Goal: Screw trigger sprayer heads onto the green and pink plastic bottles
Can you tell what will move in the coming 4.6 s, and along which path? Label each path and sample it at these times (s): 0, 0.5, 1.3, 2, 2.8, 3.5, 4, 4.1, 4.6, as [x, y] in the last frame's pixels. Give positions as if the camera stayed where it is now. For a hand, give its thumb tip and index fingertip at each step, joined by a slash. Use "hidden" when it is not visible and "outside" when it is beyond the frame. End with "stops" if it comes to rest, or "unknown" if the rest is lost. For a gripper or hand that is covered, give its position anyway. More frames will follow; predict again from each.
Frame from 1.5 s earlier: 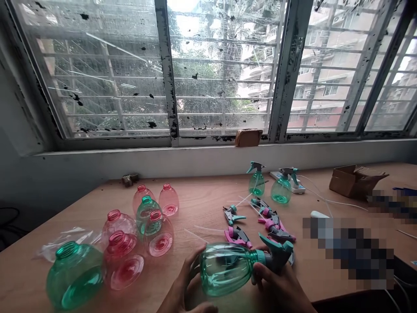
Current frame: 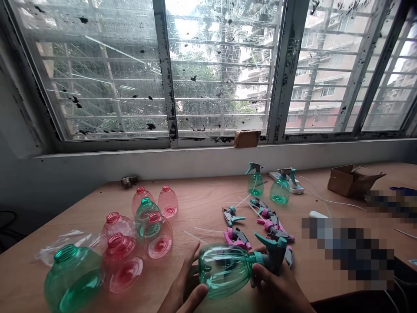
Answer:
green plastic bottle: [225, 270] [226, 272] [223, 270] [224, 274] [222, 276] [221, 274] [223, 278] stops
left hand: [200, 285]/[199, 245] [205, 303]/[205, 247] [206, 293]/[199, 246] [206, 301]/[199, 248] [214, 306]/[201, 245] [213, 306]/[200, 246] [212, 311]/[201, 247] outside/[203, 248] [206, 299]/[205, 250]

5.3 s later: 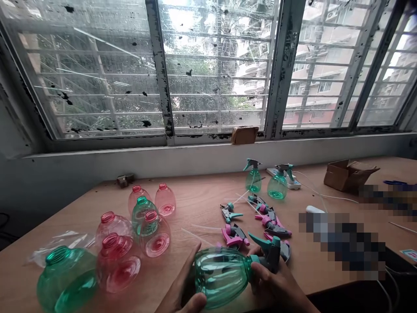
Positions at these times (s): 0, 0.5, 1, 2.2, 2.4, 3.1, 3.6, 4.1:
teal and grey trigger sprayer head: [268, 252] [270, 252] [269, 254] [269, 258] [267, 253] [268, 262] [267, 256] [268, 249]
left hand: [201, 294]/[203, 244] [200, 291]/[203, 247] [203, 302]/[200, 243] [197, 284]/[196, 241] [209, 297]/[203, 248] [204, 296]/[200, 245] outside/[202, 251] [216, 310]/[203, 252]
right hand: [253, 261]/[250, 259] [252, 261]/[250, 259] [252, 262]/[249, 261] [254, 267]/[246, 263] [254, 267]/[246, 265] [257, 266]/[246, 269] [250, 252]/[252, 274] [257, 251]/[249, 255]

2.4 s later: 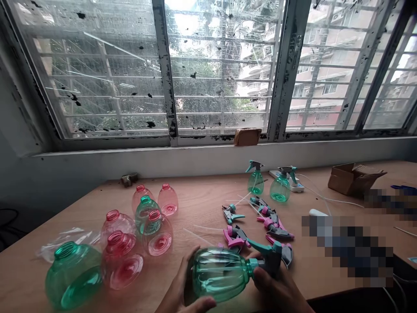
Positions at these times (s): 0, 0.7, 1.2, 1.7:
teal and grey trigger sprayer head: [269, 256] [270, 264] [269, 258] [269, 251]
left hand: [210, 296]/[204, 248] [206, 295]/[202, 246] outside/[204, 251] [217, 310]/[205, 253]
right hand: [256, 268]/[248, 266] [259, 267]/[248, 271] [251, 253]/[253, 276] [258, 253]/[251, 257]

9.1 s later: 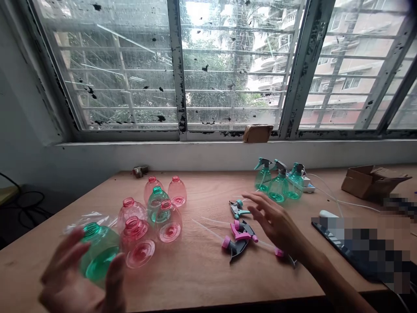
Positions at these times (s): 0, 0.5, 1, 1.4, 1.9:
green plastic bottle: [100, 250] [150, 250] [187, 249] [211, 249] [202, 241]
teal and grey trigger sprayer head: [238, 209] [236, 210] [283, 211] [290, 241] [288, 235]
right hand: [252, 211]/[240, 201] [235, 204]/[230, 200] [275, 214]/[279, 210] [265, 233]/[268, 224] [280, 236]/[275, 235]

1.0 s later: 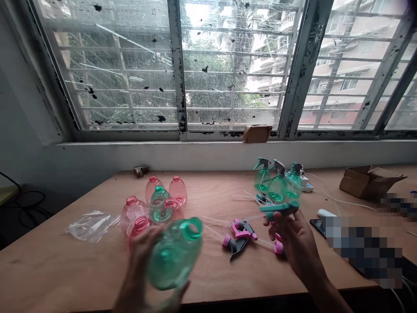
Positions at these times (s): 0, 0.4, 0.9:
green plastic bottle: [188, 247] [212, 247] [202, 239]
teal and grey trigger sprayer head: [281, 210] [288, 238] [287, 233]
right hand: [274, 212]/[277, 209] [264, 231]/[267, 222] [279, 234]/[274, 233]

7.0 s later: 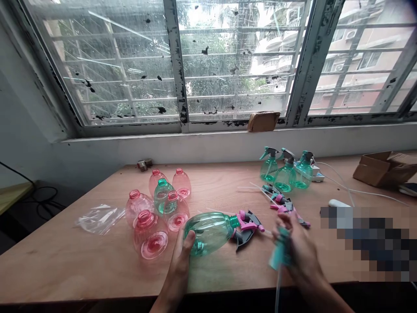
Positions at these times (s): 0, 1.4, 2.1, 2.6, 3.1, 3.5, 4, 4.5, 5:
green plastic bottle: [208, 232] [211, 235] [228, 239] [227, 242] [226, 244] [228, 242] stops
teal and grey trigger sprayer head: hidden [279, 205] [276, 232] [275, 234] [276, 237] stops
left hand: [191, 231]/[195, 219] [195, 232]/[200, 220] [214, 241]/[207, 217] [217, 244]/[212, 219] [225, 268]/[206, 218] [213, 250]/[208, 218] [222, 266]/[210, 221] [223, 266]/[206, 220] [220, 259]/[207, 218]

